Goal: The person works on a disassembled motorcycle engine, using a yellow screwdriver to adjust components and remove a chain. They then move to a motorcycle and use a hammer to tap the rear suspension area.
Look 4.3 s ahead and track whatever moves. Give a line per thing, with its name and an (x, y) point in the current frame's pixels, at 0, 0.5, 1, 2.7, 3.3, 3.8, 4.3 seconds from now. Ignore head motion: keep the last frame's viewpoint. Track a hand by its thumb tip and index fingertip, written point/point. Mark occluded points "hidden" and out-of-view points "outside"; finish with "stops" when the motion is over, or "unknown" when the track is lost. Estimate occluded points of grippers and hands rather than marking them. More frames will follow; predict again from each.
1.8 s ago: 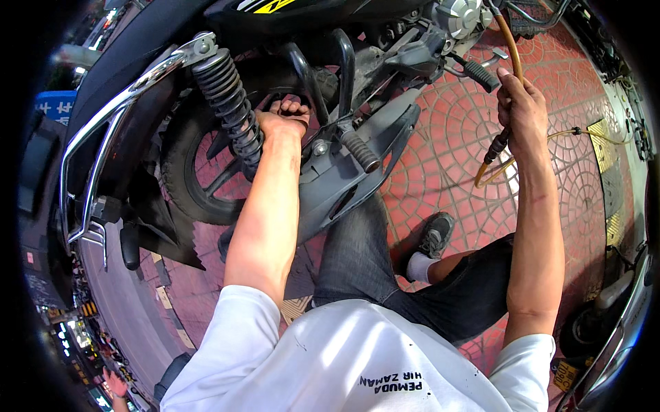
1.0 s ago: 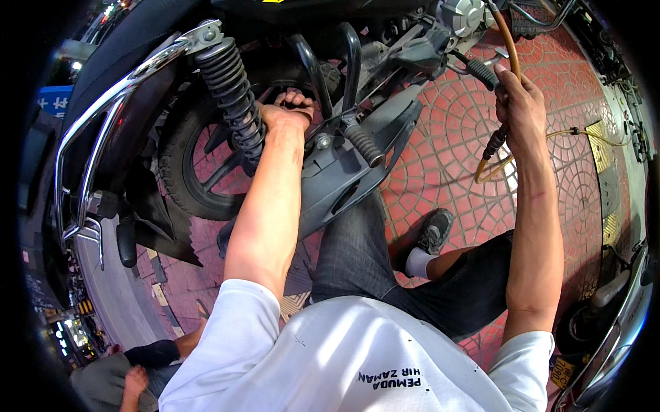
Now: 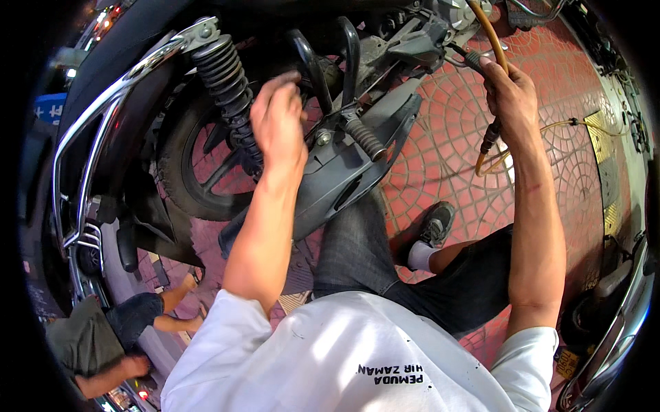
amber air hose with metal tire chuck: (496, 126) (437, 124) (387, 135) (391, 139) (389, 137) (383, 139) (393, 137)
left hand: (289, 86)/(301, 85) (219, 159)/(220, 151) (263, 99)/(273, 101) (269, 85)/(274, 90) (273, 88)/(275, 95) (256, 94)/(259, 99) (277, 83)/(280, 88)
right hand: (484, 60)/(482, 72) (390, 73)/(397, 91) (338, 117)/(355, 118) (336, 118)/(353, 117) (338, 116)/(355, 119) (333, 122)/(350, 121) (342, 114)/(362, 118)

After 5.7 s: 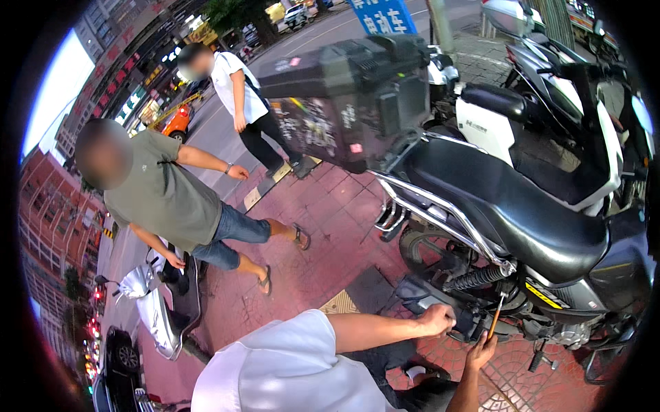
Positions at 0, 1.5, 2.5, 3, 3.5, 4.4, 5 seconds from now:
right hand: (487, 332)/(485, 339) outside unknown

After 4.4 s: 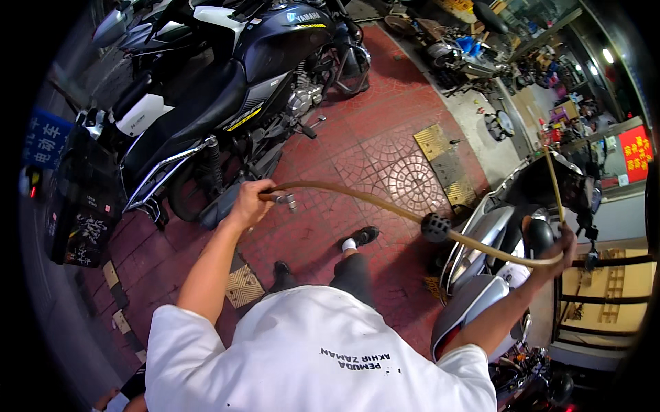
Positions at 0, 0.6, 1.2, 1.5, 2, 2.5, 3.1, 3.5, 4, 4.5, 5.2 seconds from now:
amber air hose with metal tire chuck: (397, 210) (449, 110) (501, 84) (513, 96) (543, 99) (562, 101) (575, 82) (565, 74) (566, 65) (554, 53) hidden
left hand: (278, 197)/(273, 192) (374, 122)/(359, 119) (491, 91)/(485, 84) (502, 69)/(500, 69) (515, 75)/(515, 76) (537, 85)/(536, 87) (568, 79)/(568, 88) (537, 73)/(535, 72) (546, 42)/(544, 42) (558, 52)/(556, 50) (541, 75)/(539, 74)
right hand: (569, 232)/(566, 226) (515, 105)/(518, 103) (519, 81)/(513, 78) (523, 93)/(522, 94) (559, 97)/(558, 98) (573, 100)/(574, 100) (577, 80)/(577, 85) (584, 71)/(583, 73) (572, 58)/(571, 60) (556, 82)/(555, 84) (570, 112)/(567, 113)

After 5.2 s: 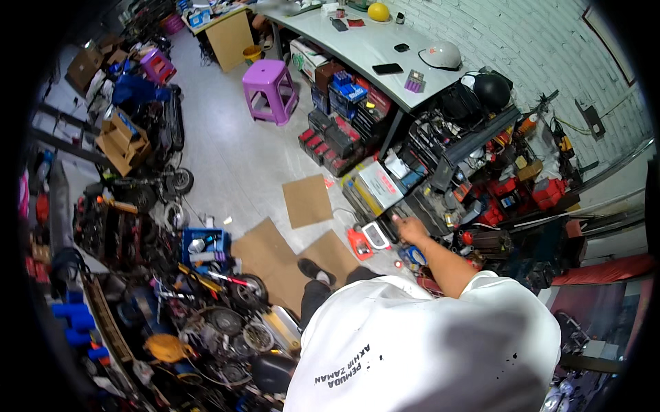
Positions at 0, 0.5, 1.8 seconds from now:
black smartphone: (388, 69) (388, 69) (256, 167)
left hand: (290, 354)/(291, 360) (194, 261)/(191, 264) (240, 136)/(243, 141)
right hand: (392, 218)/(398, 232) (370, 100)/(375, 111) (273, 82)/(276, 73)

